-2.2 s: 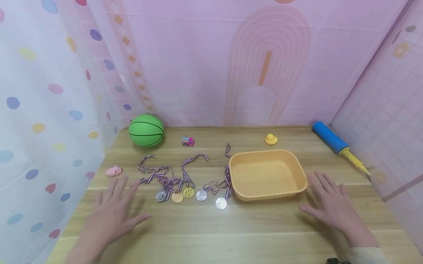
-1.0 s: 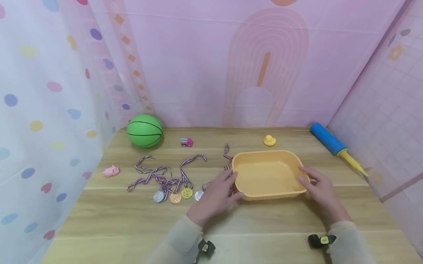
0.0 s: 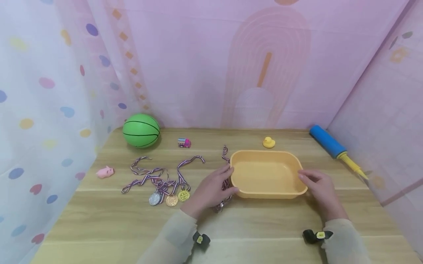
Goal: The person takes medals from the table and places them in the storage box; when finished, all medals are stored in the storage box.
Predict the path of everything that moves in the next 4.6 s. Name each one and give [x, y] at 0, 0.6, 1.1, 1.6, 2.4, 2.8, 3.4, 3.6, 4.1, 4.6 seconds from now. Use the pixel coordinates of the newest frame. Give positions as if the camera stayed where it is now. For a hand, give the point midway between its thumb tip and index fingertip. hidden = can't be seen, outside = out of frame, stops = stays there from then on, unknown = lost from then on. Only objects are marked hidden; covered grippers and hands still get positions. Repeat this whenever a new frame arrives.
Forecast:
orange plastic storage box: [268, 174] [259, 169] stops
silver medal with striped ribbon: [216, 208] [216, 208] [216, 208] [216, 208] [216, 205] [216, 205] [215, 208] [214, 207] [209, 197] [199, 183]
left hand: [226, 177] [218, 172] [218, 171] [209, 193] [209, 204] [207, 204] [208, 204] [209, 202] [204, 192] [194, 176]
right hand: [286, 172] [278, 167] stops

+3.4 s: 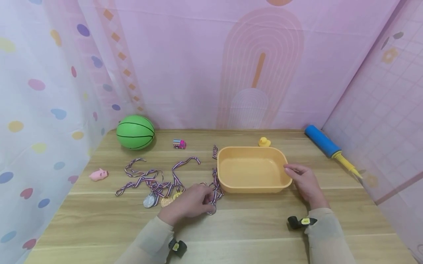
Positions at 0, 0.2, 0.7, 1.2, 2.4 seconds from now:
silver medal with striped ribbon: [211, 209] [210, 208] [205, 199] [194, 184] [206, 137]
left hand: [203, 205] [204, 203] [200, 193] [189, 177] [199, 129]

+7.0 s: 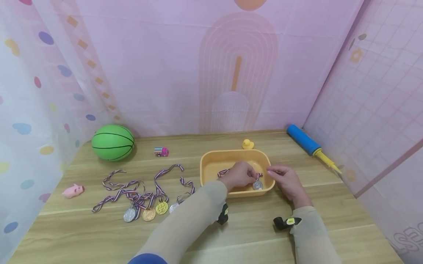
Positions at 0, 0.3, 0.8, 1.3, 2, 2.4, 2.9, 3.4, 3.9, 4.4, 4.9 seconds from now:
silver medal with striped ribbon: [257, 186] [258, 187] [258, 194] stops
left hand: [246, 180] [246, 181] [247, 189] [247, 190] [207, 167] [171, 188] [166, 205] [169, 209] [169, 210] [168, 211] [170, 207]
right hand: [256, 169] [256, 171] [255, 177] stops

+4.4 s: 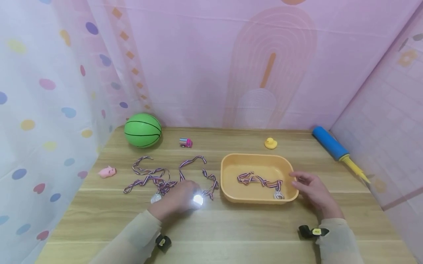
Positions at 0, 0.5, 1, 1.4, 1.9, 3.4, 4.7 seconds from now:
silver medal with striped ribbon: [198, 199] [197, 202] [198, 193] [198, 180] [200, 168] [247, 161] [272, 175]
left hand: [191, 201] [193, 198] [192, 188] [190, 175] [190, 162] [234, 158] [260, 172]

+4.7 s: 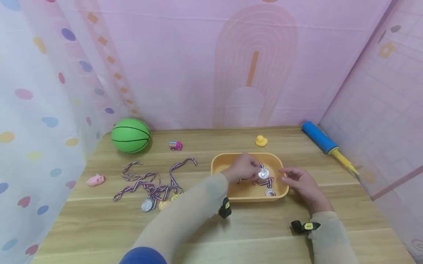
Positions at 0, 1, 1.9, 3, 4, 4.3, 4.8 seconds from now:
left hand: [250, 170] [256, 175] [254, 176] [227, 160] [168, 189] [168, 195] [167, 194]

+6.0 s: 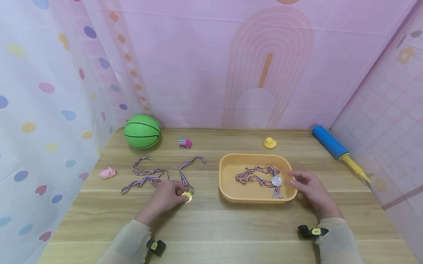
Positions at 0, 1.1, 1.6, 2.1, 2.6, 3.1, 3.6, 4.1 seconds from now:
gold medal with striped ribbon: [187, 197] [191, 198] [193, 198] [194, 192] [189, 181] [188, 170] [193, 159] [211, 147]
left hand: [178, 195] [183, 199] [186, 196] [184, 188] [179, 177] [177, 166] [183, 154] [200, 142]

